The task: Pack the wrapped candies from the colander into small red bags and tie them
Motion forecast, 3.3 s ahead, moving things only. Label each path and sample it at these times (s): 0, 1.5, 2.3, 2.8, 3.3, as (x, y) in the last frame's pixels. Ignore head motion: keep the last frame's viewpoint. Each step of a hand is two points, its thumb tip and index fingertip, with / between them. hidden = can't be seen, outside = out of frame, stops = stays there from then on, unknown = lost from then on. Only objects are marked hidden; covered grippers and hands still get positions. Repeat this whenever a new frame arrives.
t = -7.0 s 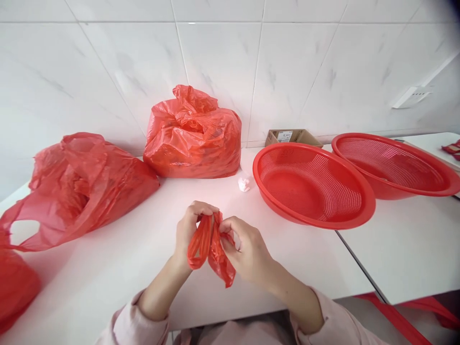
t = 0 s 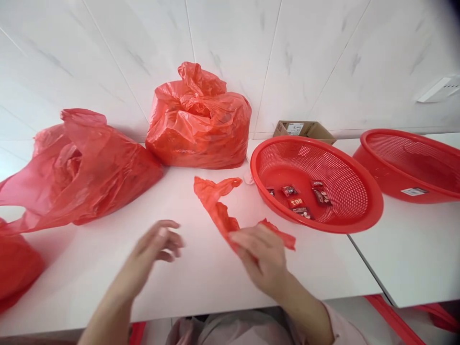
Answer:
small red plastic bag: (229, 218) (179, 226) (229, 259) (229, 254) (210, 236)
red bag stuffed with bags: (16, 268) (16, 268) (16, 268) outside (147, 262)
left hand: (171, 227)/(176, 227) (159, 218)/(150, 223) outside (51, 307)/(24, 308) (249, 335)/(256, 276)
right hand: (238, 246)/(227, 239) (259, 227)/(255, 235) (228, 239)/(240, 253) (232, 232)/(243, 247) (211, 216)/(203, 203)

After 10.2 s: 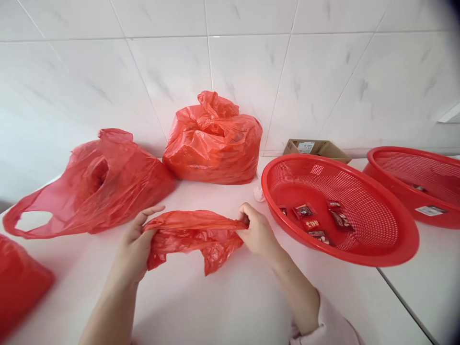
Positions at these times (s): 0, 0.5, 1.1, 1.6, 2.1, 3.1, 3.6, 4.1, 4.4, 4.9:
small red plastic bag: (195, 236) (191, 230) (212, 247) (247, 263) (255, 271) (260, 281) (265, 277) (268, 265) (261, 256) (252, 242)
red plastic colander: (338, 209) (338, 209) (338, 209) (338, 209) (338, 209) (326, 201) (331, 198) stops
dark red wrapped candy: (283, 212) (283, 212) (283, 212) (283, 212) (283, 212) (283, 212) (283, 212) (268, 228) (252, 247) (254, 240)
right hand: (239, 225)/(243, 223) (246, 218)/(246, 213) (260, 265)/(249, 257) (276, 318)/(249, 305) (294, 294)/(279, 276) (320, 241)/(301, 221) (343, 206)/(335, 195) (298, 199)/(299, 203) (261, 248)/(250, 244) (267, 271)/(254, 240)

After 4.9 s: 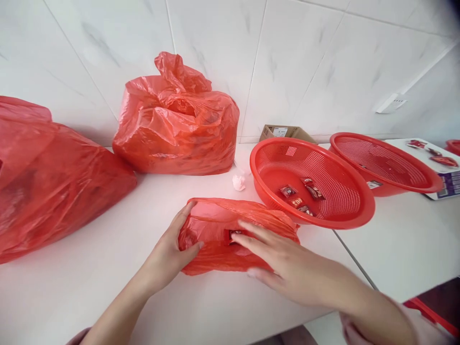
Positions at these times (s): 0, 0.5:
small red plastic bag: (234, 236) (245, 242)

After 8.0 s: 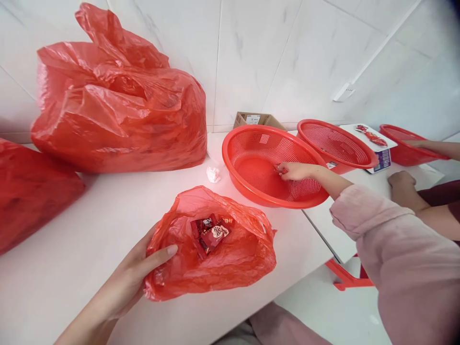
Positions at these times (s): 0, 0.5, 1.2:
red and white wrapped candy: (259, 196) (230, 216) (203, 235)

